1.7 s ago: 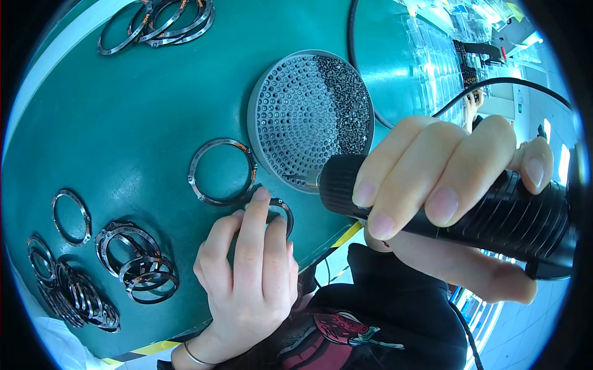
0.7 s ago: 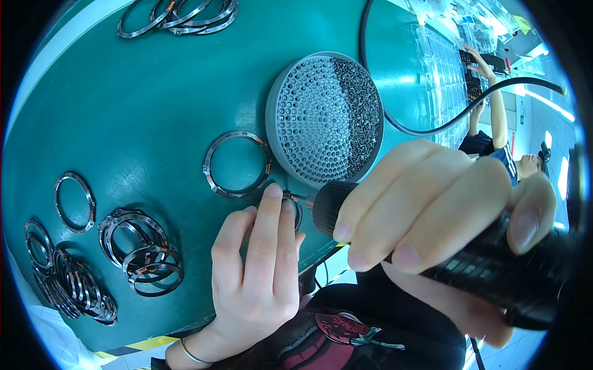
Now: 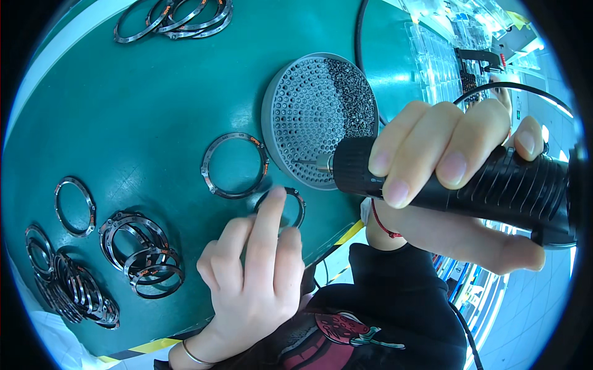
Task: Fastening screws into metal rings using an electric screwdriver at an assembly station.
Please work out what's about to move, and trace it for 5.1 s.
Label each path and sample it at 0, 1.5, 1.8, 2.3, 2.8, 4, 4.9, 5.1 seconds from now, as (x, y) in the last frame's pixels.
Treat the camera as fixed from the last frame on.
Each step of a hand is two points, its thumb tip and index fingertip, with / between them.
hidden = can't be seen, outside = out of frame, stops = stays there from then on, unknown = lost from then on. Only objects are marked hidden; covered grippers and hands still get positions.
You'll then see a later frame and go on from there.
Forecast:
black electric screwdriver: (449, 182) (438, 210) (439, 179) (449, 214) (427, 244) (450, 187) (430, 228) (429, 231)
dark metal ring with orange marks: (280, 212) (270, 213) (264, 215) (265, 217) (265, 218) (193, 164) stops
dark metal ring with orange marks: (151, 266) (151, 266) (151, 266) (151, 266) (151, 266) (180, 277) (266, 207) (264, 208)
left hand: (286, 239)/(277, 232) (282, 232)/(272, 225) (279, 231)/(267, 223) (278, 231)/(264, 222) (284, 232)/(263, 232) (199, 279)/(189, 278) (276, 229)/(263, 232) (269, 228)/(258, 230)
right hand: (508, 295)/(536, 152) (494, 314)/(536, 174) (499, 298)/(532, 149) (503, 303)/(538, 182) (474, 345)/(539, 211) (490, 300)/(532, 150) (476, 317)/(527, 187) (465, 361)/(543, 202)

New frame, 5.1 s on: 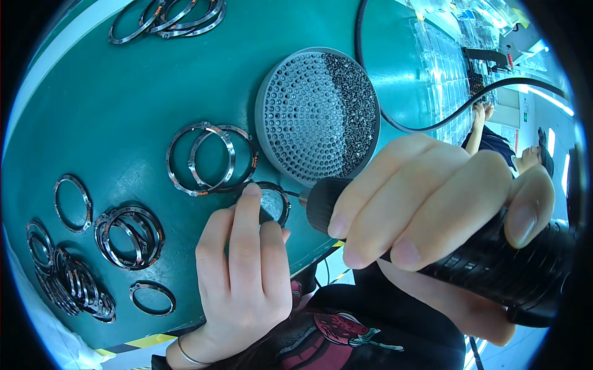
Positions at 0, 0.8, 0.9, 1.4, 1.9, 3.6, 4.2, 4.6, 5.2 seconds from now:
black electric screwdriver: (435, 240) (415, 279) (409, 283) (470, 175) (459, 187) (457, 198) (453, 198) (445, 205) (452, 204)
dark metal ring with orange marks: (263, 207) (257, 208) (258, 207) (262, 218) (264, 222) (276, 204) (278, 209) (270, 216) (274, 214)
left hand: (269, 228)/(259, 229) (266, 230)/(262, 230) (266, 231)/(263, 230) (291, 228)/(270, 225) (343, 301)/(354, 286) (291, 232)/(255, 213) (280, 233)/(280, 223) (280, 232)/(278, 211) (280, 232)/(278, 222)

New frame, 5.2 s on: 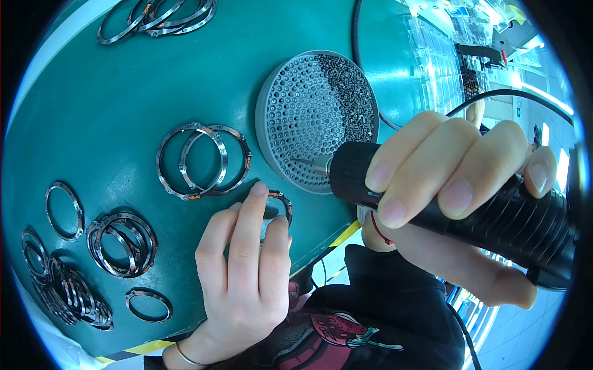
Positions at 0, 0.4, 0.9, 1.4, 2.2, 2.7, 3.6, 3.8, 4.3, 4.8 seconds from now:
black electric screwdriver: (449, 202) (451, 225) (423, 252) (445, 194) (442, 225) (431, 235) (463, 204) (457, 198) (459, 225) (448, 223)
dark metal ring with orange marks: (266, 216) (267, 214) (262, 216) (263, 217) (263, 211) (259, 210) (183, 168) stops
dark metal ring with orange marks: (148, 304) (148, 304) (148, 304) (148, 304) (148, 304) (148, 304) (165, 293) (223, 245) (265, 217) (269, 215)
left hand: (272, 234)/(270, 224) (275, 240)/(271, 222) (274, 232)/(262, 227) (279, 231)/(265, 224) (273, 231)/(262, 227) (274, 232)/(253, 234) (188, 301)/(172, 292) (248, 262)/(233, 240) (270, 244)/(258, 212) (267, 248)/(260, 215)
right hand: (487, 330)/(537, 177) (503, 331)/(549, 206) (451, 359)/(536, 238) (496, 314)/(550, 160) (472, 339)/(526, 199) (472, 348)/(553, 212) (489, 298)/(535, 180) (501, 304)/(531, 146) (494, 318)/(541, 200) (464, 307)/(525, 190)

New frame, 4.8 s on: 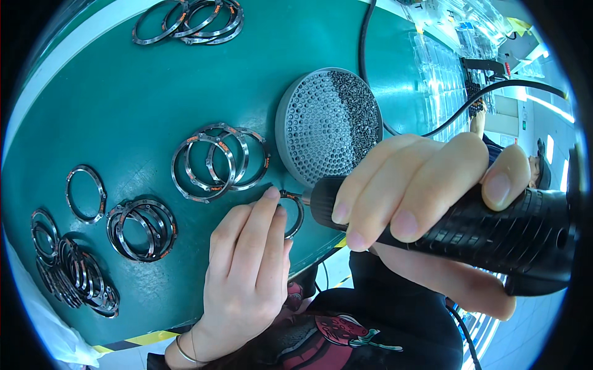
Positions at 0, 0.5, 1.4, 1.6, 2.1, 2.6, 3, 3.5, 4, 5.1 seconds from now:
black electric screwdriver: (440, 222) (433, 231) (434, 210) (442, 208) (441, 213) (445, 213) (436, 224) (438, 230) (453, 223) (439, 220)
left hand: (275, 247)/(271, 215) (275, 246)/(272, 215) (272, 246)/(267, 219) (274, 241)/(261, 223) (280, 244)/(267, 240) (286, 247)/(264, 243) (286, 248)/(265, 246) (298, 249)/(265, 239) (291, 251)/(279, 235) (288, 251)/(277, 234)
right hand: (459, 304)/(506, 188) (454, 316)/(508, 206) (491, 312)/(501, 138) (512, 289)/(518, 162) (541, 254)/(505, 149) (548, 254)/(512, 148) (515, 301)/(506, 194) (520, 297)/(517, 184) (487, 322)/(501, 190) (488, 323)/(495, 182)

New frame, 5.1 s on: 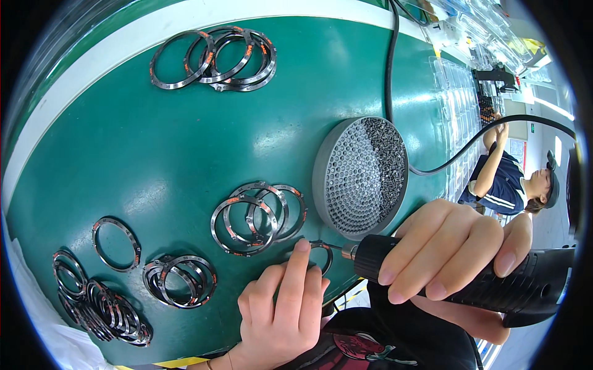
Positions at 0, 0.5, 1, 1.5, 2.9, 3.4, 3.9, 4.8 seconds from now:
black electric screwdriver: (459, 275) (457, 274) (451, 279) (440, 306) (453, 280) (434, 305) (472, 239) (443, 287)
left hand: (317, 282)/(309, 269) (320, 283)/(310, 271) (321, 284)/(312, 270) (316, 283)/(307, 275) (312, 279)/(310, 269) (313, 274)/(306, 263) (320, 280)/(310, 268) (318, 275)/(302, 257)
right hand: (486, 353)/(507, 249) (481, 354)/(505, 260) (471, 363)/(503, 269) outside/(511, 333) (479, 367)/(508, 280) outside/(490, 303) (502, 325)/(533, 221) outside/(503, 293)

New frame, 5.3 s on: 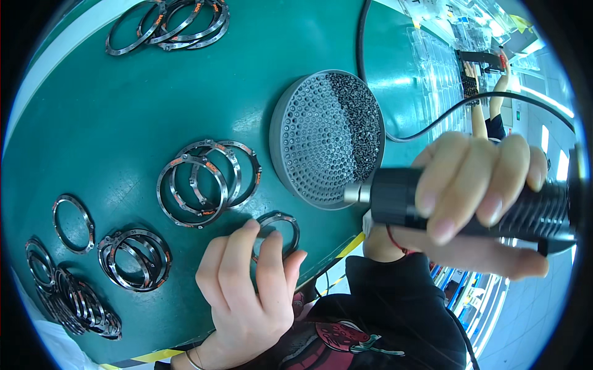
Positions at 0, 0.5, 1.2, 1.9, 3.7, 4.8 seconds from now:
black electric screwdriver: (463, 203) (458, 206) (428, 267) (473, 200) (439, 246) (414, 241)
dark metal ring with orange marks: (274, 237) (266, 236) (268, 234) (176, 173) stops
small stack of dark metal rings: (136, 260) (136, 260) (136, 260) (136, 260) (267, 236) (260, 235)
left hand: (292, 251)/(265, 237) (282, 253)/(268, 246) (284, 250)/(268, 248) (185, 240)/(134, 232) (281, 254)/(264, 236) (292, 249)/(262, 237)
right hand: (533, 286)/(528, 172) (510, 313)/(534, 181) outside/(506, 272) (510, 299)/(540, 176) (485, 350)/(514, 207) (472, 369)/(511, 227)

